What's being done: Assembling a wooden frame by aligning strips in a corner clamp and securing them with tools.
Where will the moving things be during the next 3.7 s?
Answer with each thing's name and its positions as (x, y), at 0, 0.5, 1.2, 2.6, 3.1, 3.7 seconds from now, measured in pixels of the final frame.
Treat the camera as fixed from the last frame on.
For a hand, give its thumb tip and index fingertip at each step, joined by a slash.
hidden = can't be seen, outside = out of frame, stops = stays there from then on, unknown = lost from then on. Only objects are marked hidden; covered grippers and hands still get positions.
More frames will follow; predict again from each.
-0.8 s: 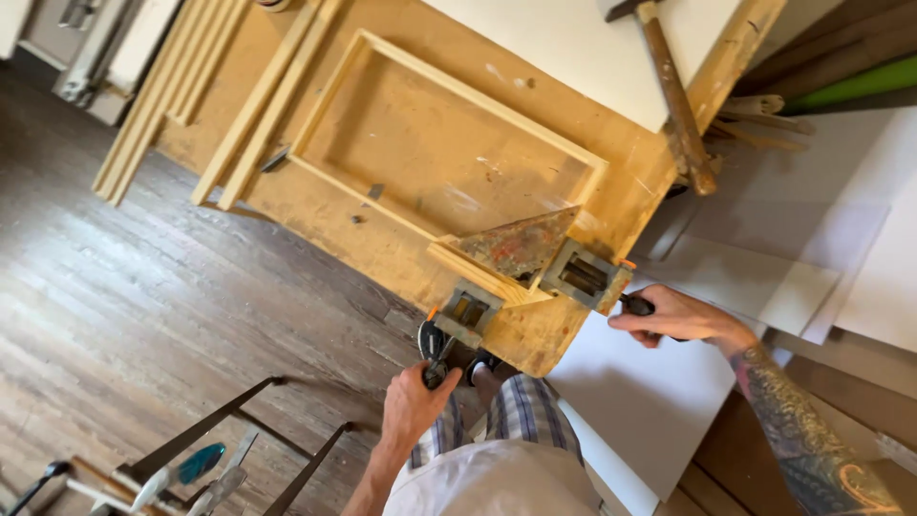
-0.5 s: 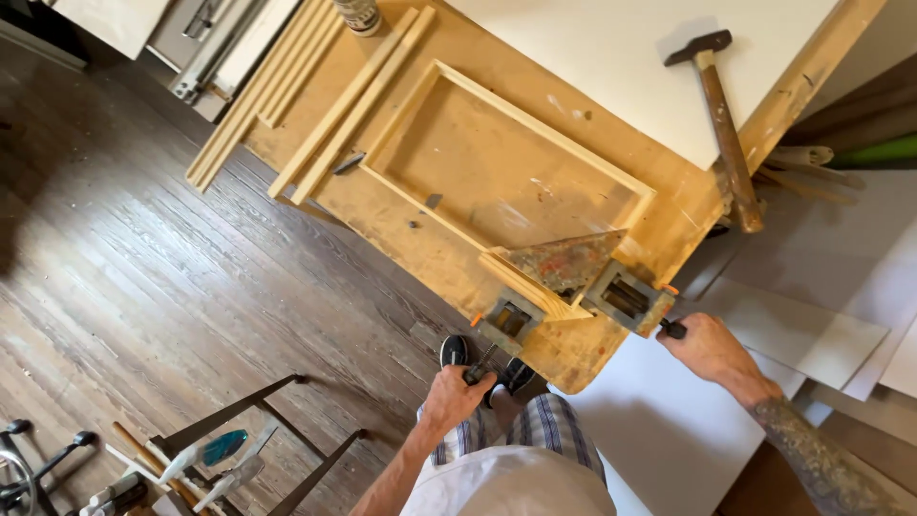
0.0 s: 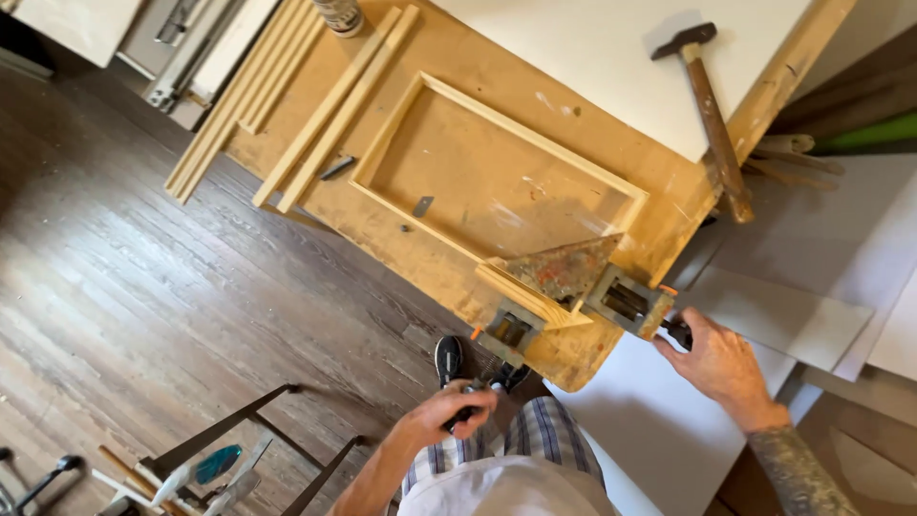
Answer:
black clamp screw handle: (679, 333) (688, 340) (699, 345) hidden (685, 329) hidden
paint-stained triangular board: (563, 269) (563, 269) (563, 269) (555, 272) (564, 226) (527, 198)
left hand: (494, 400)/(472, 413) (465, 403)/(470, 407) (457, 404)/(459, 401) (550, 303)/(494, 247) (542, 304)/(477, 241) (469, 243)/(460, 238)
right hand: (662, 340)/(682, 332) (694, 342)/(690, 347) (707, 339)/(692, 352) (576, 300)/(560, 247) (580, 263)/(569, 202) (583, 161)/(589, 153)

